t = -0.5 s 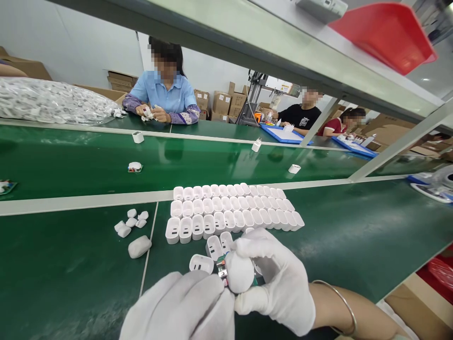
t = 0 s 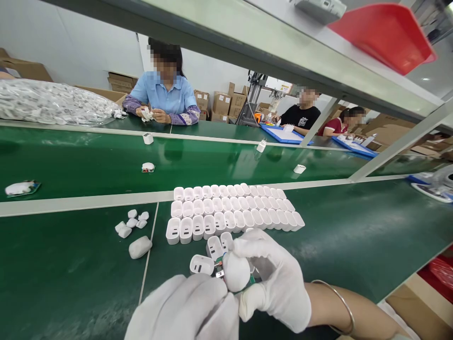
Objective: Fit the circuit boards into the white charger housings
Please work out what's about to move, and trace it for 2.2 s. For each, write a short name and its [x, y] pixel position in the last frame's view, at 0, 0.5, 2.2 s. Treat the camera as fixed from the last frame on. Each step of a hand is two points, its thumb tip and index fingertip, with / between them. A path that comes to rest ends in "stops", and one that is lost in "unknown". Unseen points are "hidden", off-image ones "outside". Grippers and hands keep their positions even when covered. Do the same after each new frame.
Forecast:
green circuit board with white pad: [235, 271] [263, 258] [234, 290]
right hand: [235, 330]/[249, 247] [264, 315]/[279, 236] [233, 325]/[224, 306]

